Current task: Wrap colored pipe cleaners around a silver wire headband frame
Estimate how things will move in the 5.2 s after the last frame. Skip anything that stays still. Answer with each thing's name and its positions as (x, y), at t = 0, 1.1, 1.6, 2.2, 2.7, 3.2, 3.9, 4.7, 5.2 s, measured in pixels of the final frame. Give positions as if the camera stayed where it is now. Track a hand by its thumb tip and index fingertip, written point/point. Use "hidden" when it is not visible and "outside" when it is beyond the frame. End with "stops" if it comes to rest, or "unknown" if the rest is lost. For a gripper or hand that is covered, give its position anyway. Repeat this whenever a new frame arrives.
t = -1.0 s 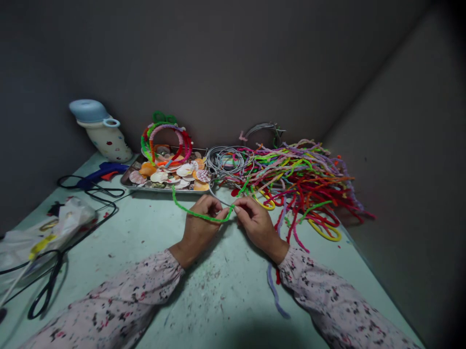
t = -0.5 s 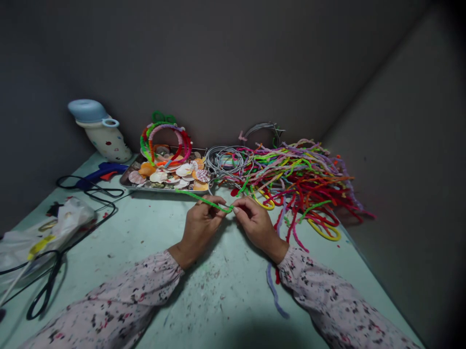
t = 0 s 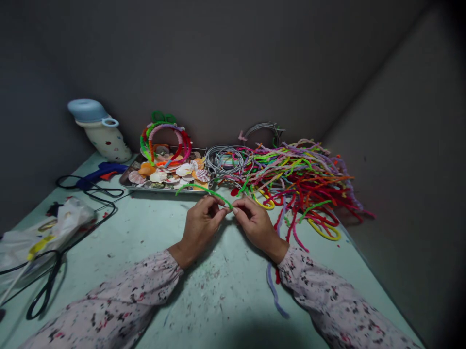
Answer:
green pipe cleaner: (207, 190) (206, 190) (197, 200) (196, 197) (200, 199) (196, 218) (198, 231) (195, 220) (197, 210)
silver wire headband frame: (223, 207) (221, 210) (217, 217) (217, 214) (217, 215) (220, 213) (221, 216) (220, 210) (218, 203)
left hand: (226, 209)/(224, 208) (231, 212)/(226, 215) (233, 224)/(228, 227) (229, 217)/(221, 225) (230, 217)/(223, 224) (233, 234)/(227, 245) (236, 255)/(231, 261) (231, 242)/(227, 247) (231, 233)/(228, 238)
right hand: (236, 209)/(231, 209) (236, 212)/(233, 213) (238, 220)/(236, 222) (235, 219)/(232, 220) (236, 219)/(233, 221) (241, 237)/(237, 238) (244, 259)/(239, 258) (238, 244)/(233, 242) (238, 237)/(233, 236)

